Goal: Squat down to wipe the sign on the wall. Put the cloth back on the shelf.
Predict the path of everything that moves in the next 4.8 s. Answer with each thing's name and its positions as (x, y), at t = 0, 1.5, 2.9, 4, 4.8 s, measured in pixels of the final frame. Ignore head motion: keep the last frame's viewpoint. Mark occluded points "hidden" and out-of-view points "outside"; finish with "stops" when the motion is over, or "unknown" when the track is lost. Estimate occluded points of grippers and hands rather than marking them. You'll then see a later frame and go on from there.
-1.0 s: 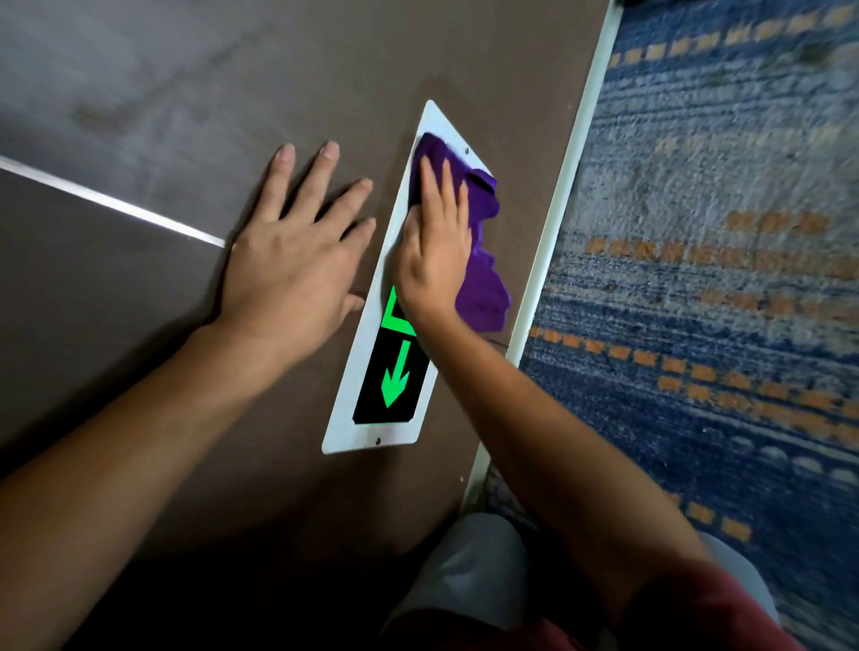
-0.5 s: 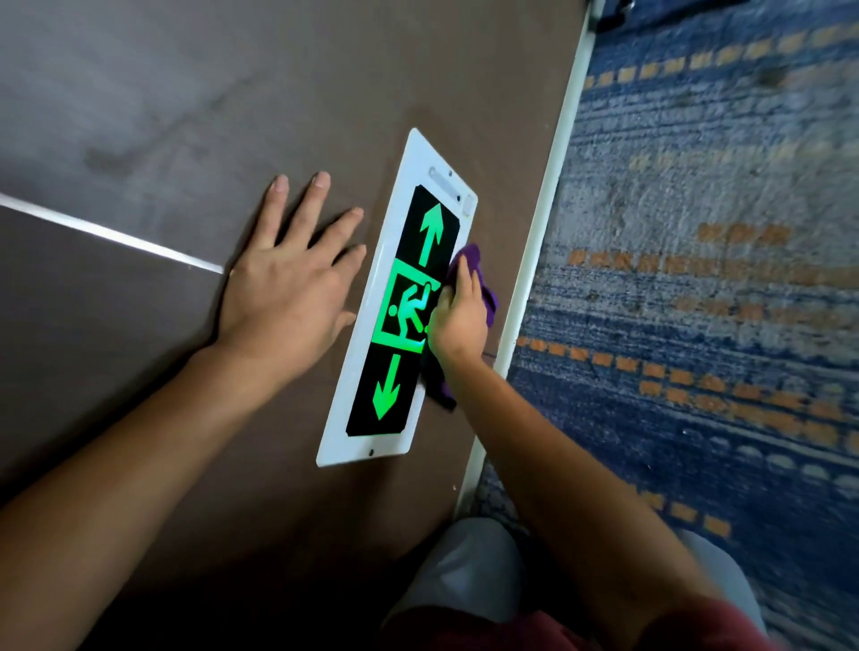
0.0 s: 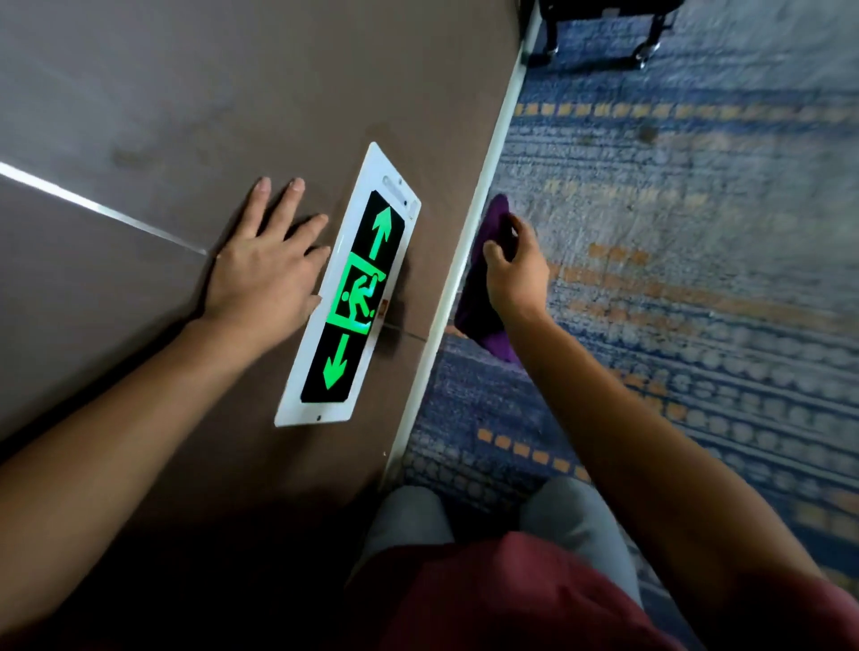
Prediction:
purple cloth: (489, 285) hidden hidden outside outside

